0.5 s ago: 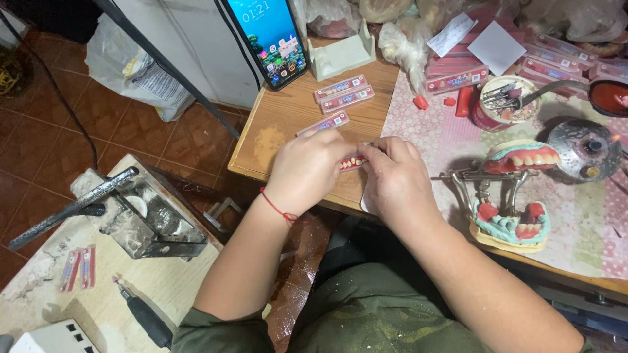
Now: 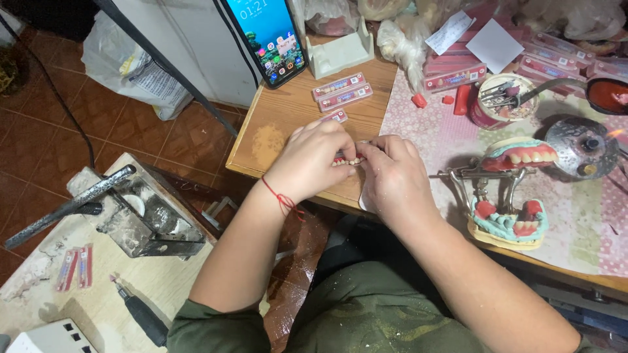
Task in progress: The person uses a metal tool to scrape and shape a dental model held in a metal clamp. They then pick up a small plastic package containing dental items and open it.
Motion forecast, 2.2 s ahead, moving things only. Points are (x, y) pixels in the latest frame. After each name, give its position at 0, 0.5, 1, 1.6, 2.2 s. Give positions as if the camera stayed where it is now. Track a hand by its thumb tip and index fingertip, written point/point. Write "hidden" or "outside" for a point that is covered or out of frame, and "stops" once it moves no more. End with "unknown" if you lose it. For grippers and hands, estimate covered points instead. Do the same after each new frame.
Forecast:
clear plastic case of denture teeth on red wax: (346, 159) (347, 157) (341, 141) (342, 128) (342, 128)
left hand: (349, 172)/(346, 161) (353, 169)/(346, 163) (352, 189)/(347, 182) (372, 253)/(361, 250) outside
right hand: (366, 161)/(358, 149) (365, 160)/(359, 150) (371, 157)/(366, 126) (369, 248)/(363, 250) (380, 340)/(383, 338)

